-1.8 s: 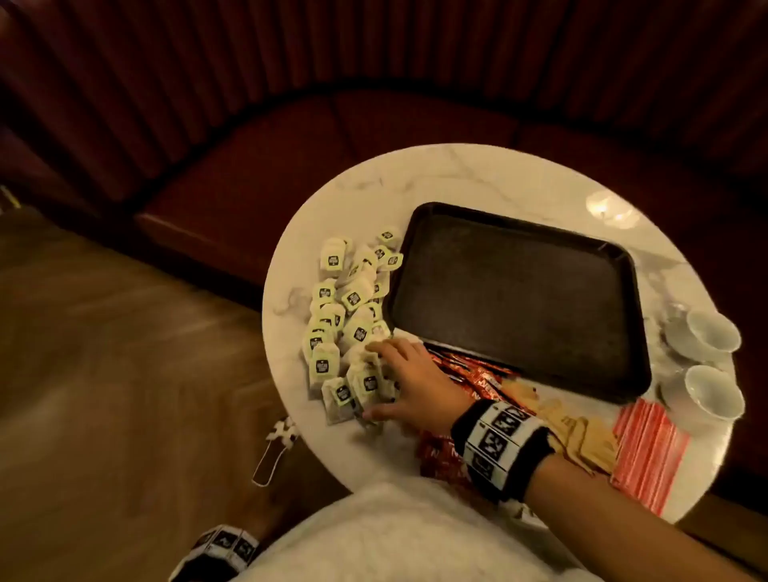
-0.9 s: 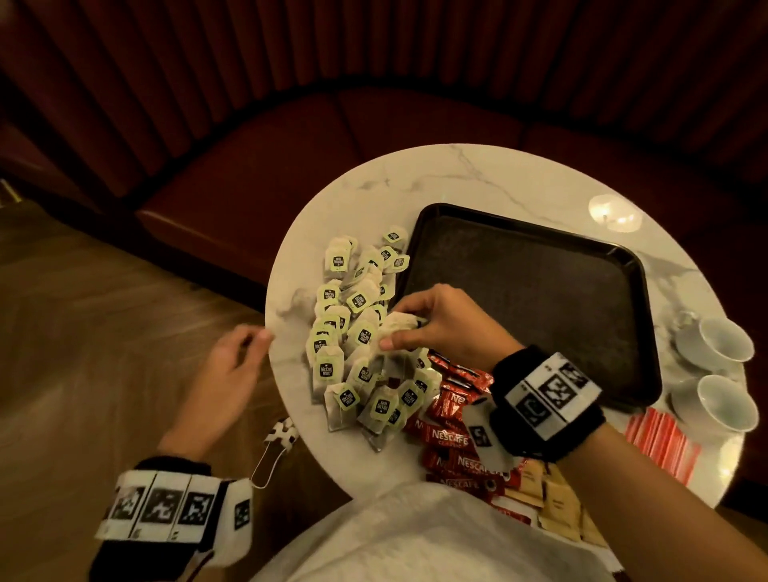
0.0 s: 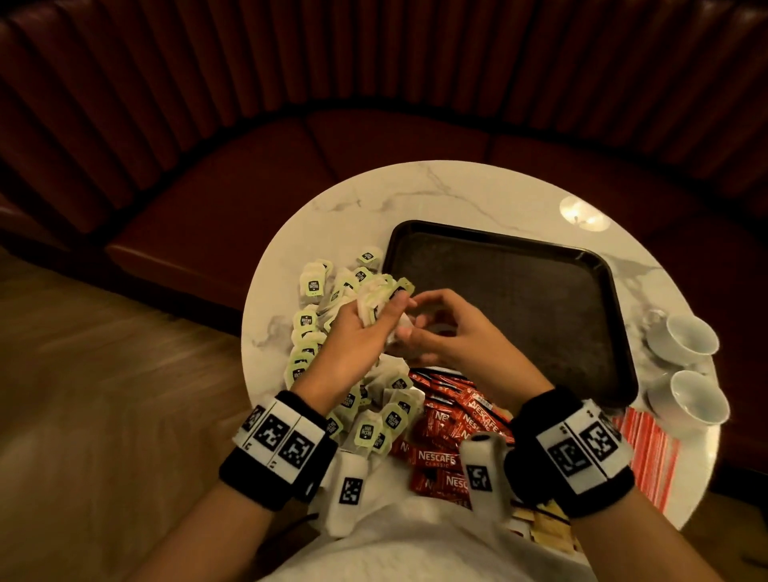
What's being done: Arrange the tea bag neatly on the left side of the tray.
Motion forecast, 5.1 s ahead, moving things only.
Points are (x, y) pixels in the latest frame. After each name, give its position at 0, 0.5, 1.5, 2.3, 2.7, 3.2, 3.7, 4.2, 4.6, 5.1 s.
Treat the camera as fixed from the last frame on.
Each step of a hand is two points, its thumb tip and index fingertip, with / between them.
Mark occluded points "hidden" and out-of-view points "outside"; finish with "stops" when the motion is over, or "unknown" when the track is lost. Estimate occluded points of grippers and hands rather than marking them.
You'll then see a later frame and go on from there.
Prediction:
bunch of white tea bags: (379, 299) (385, 299) (382, 287) (395, 292) (390, 292) (398, 297) (406, 296) (409, 297) (395, 281) (391, 265)
white tea bag with green tag: hidden (435, 285) (429, 281) (443, 295) (436, 294) (442, 298) (448, 311) (447, 315) (442, 321) (436, 299)
left hand: (403, 290)/(418, 301) (421, 302)/(428, 294) (413, 280)/(418, 277) (428, 294)/(432, 288) (423, 296)/(427, 287) (427, 298)/(437, 294) (434, 315)/(441, 313) (435, 319)/(441, 312) (424, 287)/(431, 294) (418, 264)/(425, 275)
right hand: (400, 331)/(403, 305) (437, 313)/(431, 294) (442, 314)/(442, 291) (448, 307)/(434, 295) (450, 304)/(445, 279) (443, 307)/(433, 293) (466, 297)/(445, 290) (452, 299)/(444, 295) (455, 296)/(439, 289) (445, 323)/(437, 308)

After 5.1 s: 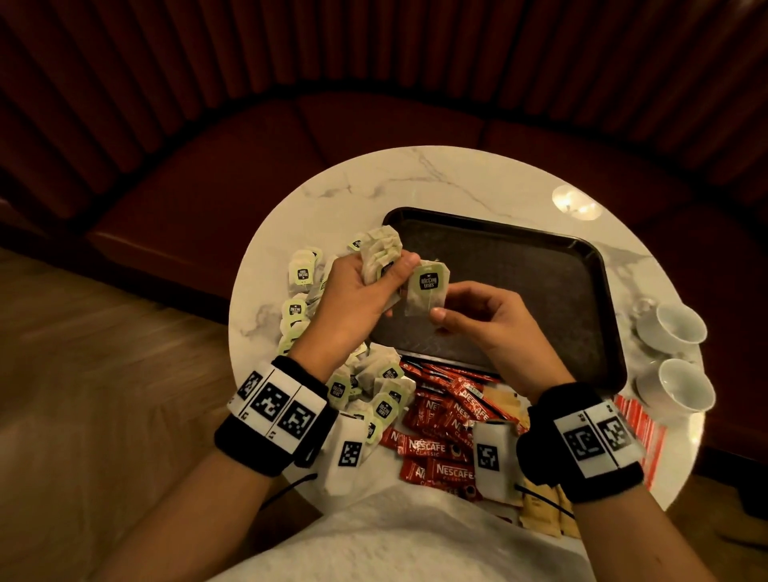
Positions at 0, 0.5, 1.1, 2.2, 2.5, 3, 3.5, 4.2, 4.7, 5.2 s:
bunch of white tea bags: (380, 252) (335, 286) (332, 268) (344, 225) (344, 221) (358, 229) (356, 227) (361, 231) (362, 234) (356, 233)
white tea bag with green tag: (427, 288) (431, 233) (406, 216) (396, 201) stops
white tea bag with green tag: hidden hidden hidden (378, 232) (383, 227) (389, 219) (393, 214) (404, 218) (400, 220) (398, 224)
left hand: (408, 252)/(416, 263) (363, 282)/(366, 280) (344, 267)/(347, 260) (369, 222)/(372, 220) (375, 218)/(375, 216) (385, 225)/(386, 236) (386, 223)/(389, 224) (393, 229)/(394, 229) (392, 233)/(395, 233) (381, 233)/(384, 237)
right hand: (436, 312)/(428, 297) (437, 250)/(433, 246) (408, 222)/(412, 223) (394, 244)/(395, 231) (403, 241)/(398, 232) (410, 236)/(413, 227) (402, 251)/(407, 234) (418, 255)/(406, 248) (410, 237)/(412, 224) (417, 238)/(410, 242)

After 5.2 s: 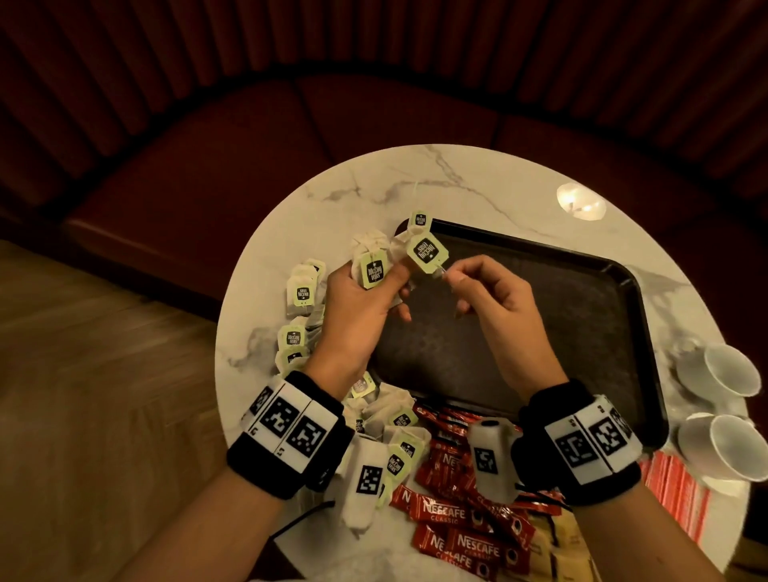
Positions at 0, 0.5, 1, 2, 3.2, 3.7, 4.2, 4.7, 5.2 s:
bunch of white tea bags: (372, 260) (377, 260) (394, 277) (385, 264) (355, 291) (364, 269) (349, 263) (353, 288) (355, 281)
white tea bag with green tag: (425, 254) (428, 259) (442, 288) (433, 276) (415, 230) (415, 230) (415, 230) (415, 230) hidden
white tea bag with green tag: hidden hidden hidden hidden hidden hidden (397, 255) (427, 247) (414, 241)
left hand: (403, 263)/(405, 266) (409, 265)/(416, 262) (425, 292)/(426, 290) (422, 266)/(422, 263) (357, 275)/(381, 279) (367, 259)/(391, 256) (378, 253)/(385, 249) (353, 274)/(371, 270) (351, 276)/(368, 264)
right hand: (449, 275)/(441, 279) (469, 270)/(438, 270) (467, 261)/(446, 250) (445, 298)/(438, 286) (430, 244)/(429, 239) (389, 286)/(391, 278) (410, 274)/(408, 262) (434, 264)/(434, 258) (424, 259)/(425, 251)

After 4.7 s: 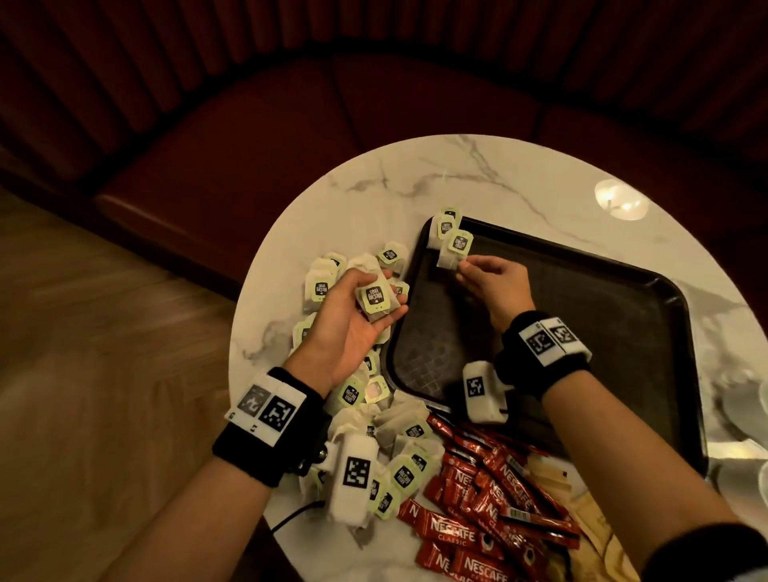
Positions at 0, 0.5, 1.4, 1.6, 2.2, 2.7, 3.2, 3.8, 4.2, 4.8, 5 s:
bunch of white tea bags: (373, 290) (376, 282) (371, 274) (373, 275) (375, 273) hidden hidden hidden hidden hidden hidden
white tea bag with green tag: (455, 248) (441, 240) stops
white tea bag with green tag: hidden hidden (405, 275) (410, 277) (412, 277) (419, 285) (416, 294) (429, 272) (444, 256) (434, 256) (434, 256)
white tea bag with green tag: hidden hidden hidden hidden hidden (381, 279) (378, 271) (358, 268) (359, 289) (372, 294) (385, 286)
left hand: (374, 275)/(393, 272) (372, 278)/(390, 265) (397, 273)/(408, 268) (400, 276)/(411, 270) (400, 274)/(413, 267) (411, 280)/(417, 277) (407, 272)/(416, 271) (389, 263)/(392, 261) (364, 285)/(372, 284) (369, 288)/(380, 285) (381, 280)/(397, 279)
right hand: (460, 266)/(461, 260) (450, 259)/(451, 251) (417, 294)/(413, 274) (420, 299)/(413, 280) (422, 302)/(420, 290) (426, 292)/(415, 261) (425, 296)/(417, 266) (443, 291)/(437, 281) (449, 270)/(449, 267) (451, 265)/(447, 258) (419, 277)/(413, 280)

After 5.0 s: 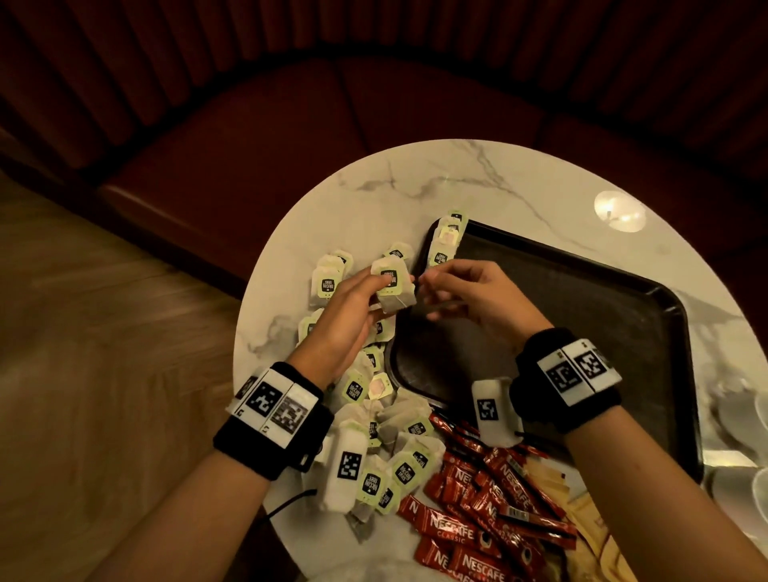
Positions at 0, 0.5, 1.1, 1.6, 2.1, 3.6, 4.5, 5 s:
white tea bag with green tag: (392, 283) (416, 271) (433, 270) (449, 279) (436, 277) stops
handful of white tea bags: hidden hidden hidden hidden (385, 485) (385, 485) (401, 473) (389, 453)
white tea bag with green tag: hidden hidden hidden hidden hidden (453, 444) (446, 451) (442, 455)
left hand: (389, 278)/(406, 277) (410, 272)/(408, 262) (410, 284)/(409, 272) (384, 311)/(384, 299) (353, 365)/(361, 352) (352, 480)/(366, 463) (388, 502)/(385, 472) (396, 472)/(389, 437)
right hand: (426, 276)/(420, 279) (426, 296)/(420, 287) (437, 297)/(430, 285) (453, 293)/(454, 292) (453, 291)/(451, 281) (451, 458)/(449, 426) (405, 497)/(410, 447) (409, 465)/(402, 457)

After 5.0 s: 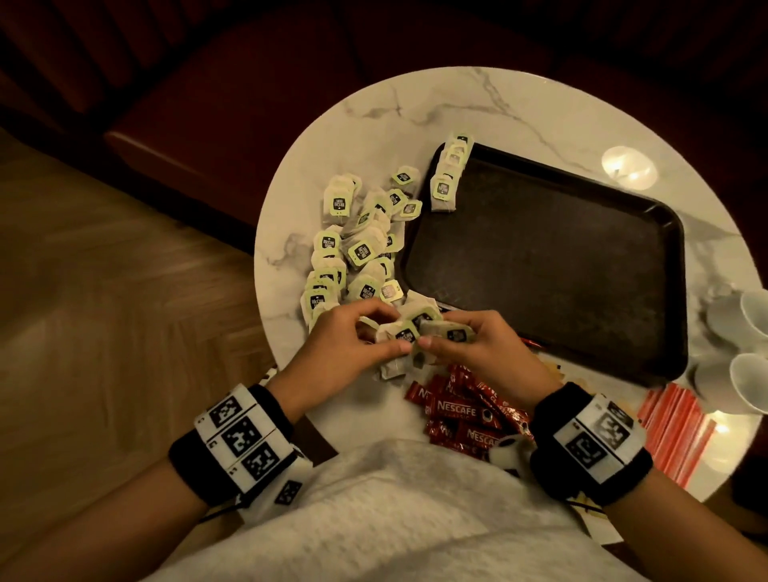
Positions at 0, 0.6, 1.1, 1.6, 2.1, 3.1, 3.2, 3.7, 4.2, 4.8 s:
handful of white tea bags: (402, 336) (362, 292) (394, 309) (395, 299) (397, 299) (335, 316) (336, 314) (370, 308) (371, 262) (374, 245)
white tea bag with green tag: (450, 332) (477, 294) (437, 282) (432, 246) (404, 279) hidden hidden hidden hidden hidden
white tea bag with green tag: hidden (417, 313) (404, 333) (403, 337) (382, 404) (386, 411) (387, 411) (396, 260) (395, 272) (424, 222)
left hand: (409, 345)/(402, 319) (351, 274)/(360, 274) (420, 268)/(448, 278) (392, 249)/(417, 261) (382, 240)/(426, 262) (346, 302)/(356, 294) (346, 299)/(356, 290) (362, 254)/(405, 268) (382, 248)/(399, 238) (410, 239)/(417, 223)
right hand: (421, 341)/(414, 337) (448, 296)/(438, 286) (407, 301)/(403, 274) (441, 229)/(430, 216) (397, 254)/(378, 238) (389, 413)/(370, 402) (393, 413)/(378, 403) (387, 287)/(399, 238) (409, 274)/(408, 248) (426, 254)/(428, 241)

